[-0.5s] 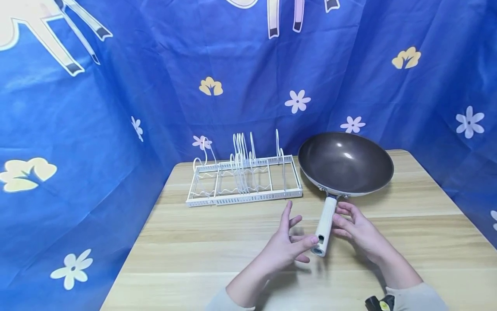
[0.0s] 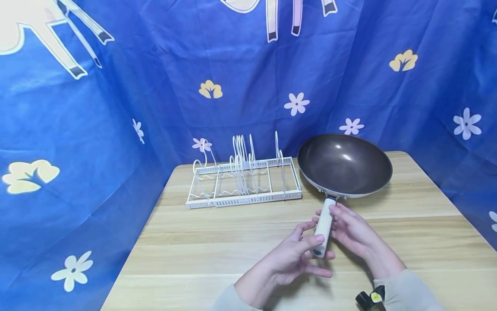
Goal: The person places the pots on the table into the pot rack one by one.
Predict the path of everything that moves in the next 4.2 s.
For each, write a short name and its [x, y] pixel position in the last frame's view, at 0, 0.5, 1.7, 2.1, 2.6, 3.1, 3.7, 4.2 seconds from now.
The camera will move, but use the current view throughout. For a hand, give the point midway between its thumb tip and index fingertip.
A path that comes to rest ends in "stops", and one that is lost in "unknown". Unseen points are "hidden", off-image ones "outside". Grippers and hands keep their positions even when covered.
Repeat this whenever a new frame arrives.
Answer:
white wok with dark interior: [344, 166] [344, 166] [344, 166] [346, 166] [347, 165] [340, 158] [335, 146] [331, 137]
left hand: [309, 230] [320, 231] [322, 242] [323, 248] [323, 259] [320, 262] [316, 261] [307, 260]
right hand: [315, 206] [310, 203] [306, 206] [307, 210] [306, 214] [302, 215] [299, 212] [294, 211]

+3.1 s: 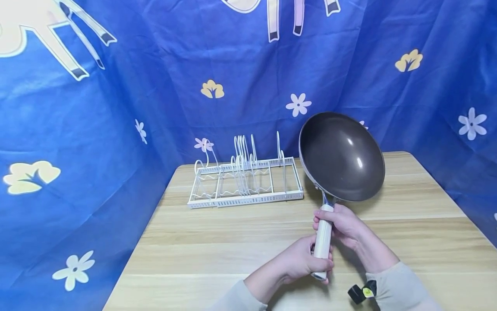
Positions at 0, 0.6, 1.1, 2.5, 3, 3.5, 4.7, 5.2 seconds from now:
white wok with dark interior: [342, 157] [336, 146] [332, 136] [296, 110] [279, 104] [264, 103] [268, 124] [269, 132]
left hand: [321, 263] [316, 262] [307, 260] [290, 250] [281, 249] [276, 249] [288, 249] [294, 249]
right hand: [303, 215] [299, 211] [295, 211] [272, 207] [261, 207] [254, 211] [262, 211] [266, 210]

